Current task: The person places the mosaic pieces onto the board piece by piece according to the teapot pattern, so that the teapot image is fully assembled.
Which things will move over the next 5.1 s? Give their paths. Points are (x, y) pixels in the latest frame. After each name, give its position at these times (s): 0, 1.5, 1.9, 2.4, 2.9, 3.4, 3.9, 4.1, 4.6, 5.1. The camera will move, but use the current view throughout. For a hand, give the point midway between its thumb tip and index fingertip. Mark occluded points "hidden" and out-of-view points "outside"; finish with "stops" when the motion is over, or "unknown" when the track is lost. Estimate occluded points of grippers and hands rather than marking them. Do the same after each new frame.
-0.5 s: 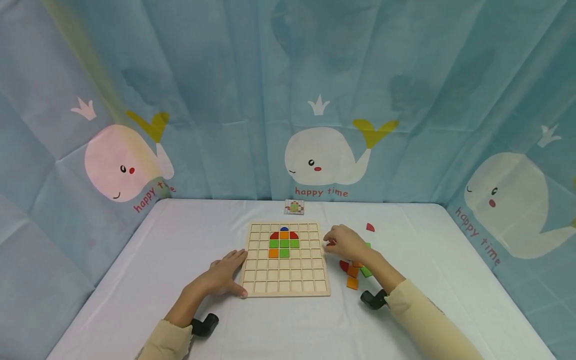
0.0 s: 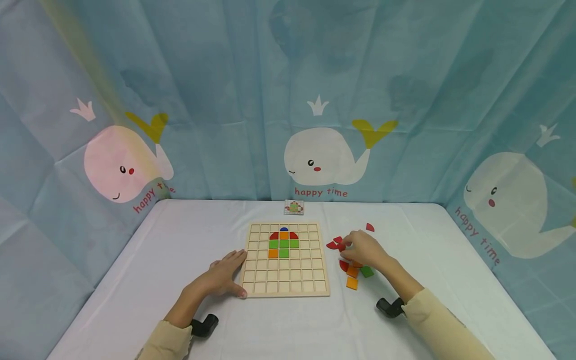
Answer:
orange square tile: hidden (346, 252) (339, 246) (316, 243) (299, 246) (294, 249) stops
right hand: (336, 254) (339, 257) (331, 251) (310, 247) (292, 250) (286, 254) (286, 255) (288, 255) (288, 256) (303, 249)

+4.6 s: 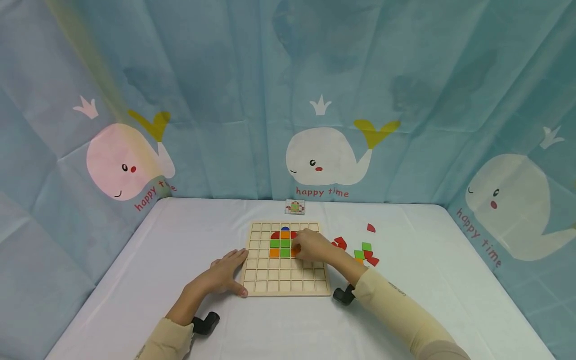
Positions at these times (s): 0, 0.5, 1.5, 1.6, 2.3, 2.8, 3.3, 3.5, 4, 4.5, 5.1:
green square tile: (366, 246) (366, 246) hidden hidden hidden (372, 245) (372, 245) (371, 245) (372, 245) (371, 244) (353, 239)
right hand: (289, 255) (305, 249) (347, 242) (350, 243) (365, 247) (368, 249) (368, 249) (368, 249) (368, 249) (365, 248) (347, 243)

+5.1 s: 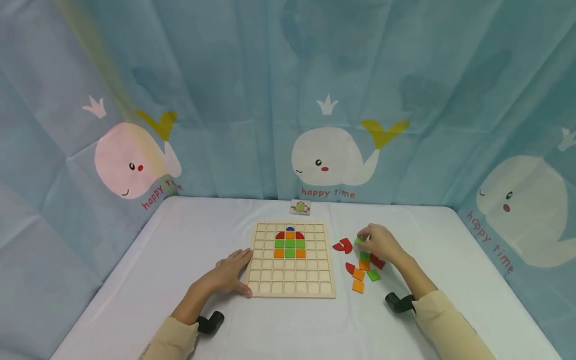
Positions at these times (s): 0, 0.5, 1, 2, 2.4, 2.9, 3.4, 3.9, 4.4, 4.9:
green square tile: (359, 241) (352, 239) (333, 239) (289, 253) (280, 259) (278, 262) stops
right hand: (352, 244) (345, 242) (325, 241) (279, 260) (270, 267) (270, 269) (270, 268) (271, 269) (302, 261) (332, 262)

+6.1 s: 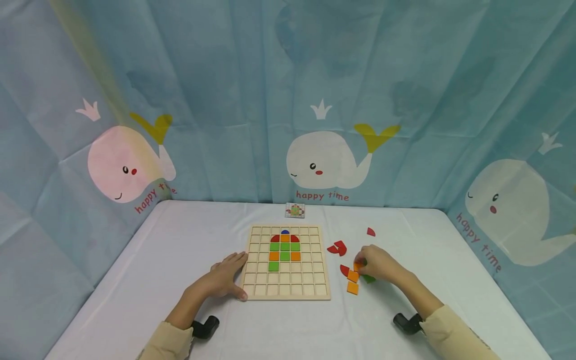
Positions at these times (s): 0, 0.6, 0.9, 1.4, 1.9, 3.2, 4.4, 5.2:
orange square tile: (357, 266) (352, 262) (342, 261) (319, 258) (299, 258) (284, 265) stops
right hand: (351, 272) (345, 267) (336, 266) (313, 262) (292, 262) (275, 269) (324, 253) (359, 262)

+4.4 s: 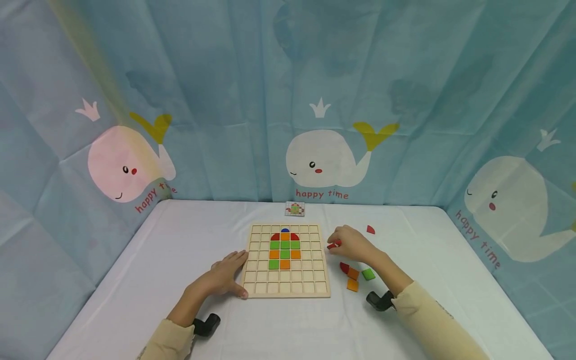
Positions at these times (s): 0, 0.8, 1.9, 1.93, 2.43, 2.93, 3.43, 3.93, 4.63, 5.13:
green square tile: hidden (365, 255) (366, 256) (366, 256) (362, 253) (342, 249) (320, 253) (303, 259) (295, 264) (296, 264)
right hand: (324, 251) (358, 260) (359, 260) (359, 260) (355, 257) (335, 254) (313, 258) (295, 264) (287, 268) (292, 265)

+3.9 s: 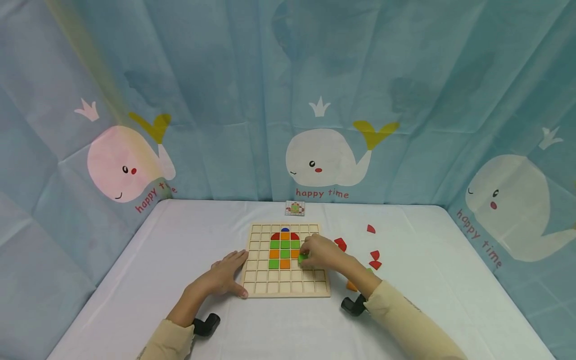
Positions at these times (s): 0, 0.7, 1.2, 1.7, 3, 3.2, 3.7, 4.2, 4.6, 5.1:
orange square tile: hidden hidden hidden hidden (352, 272) (352, 271) (353, 270) (345, 265) (332, 262) (312, 258)
right hand: (295, 264) (287, 268) (292, 264) (317, 262) (346, 275) (346, 277) (346, 275) (338, 269) (325, 266) (304, 263)

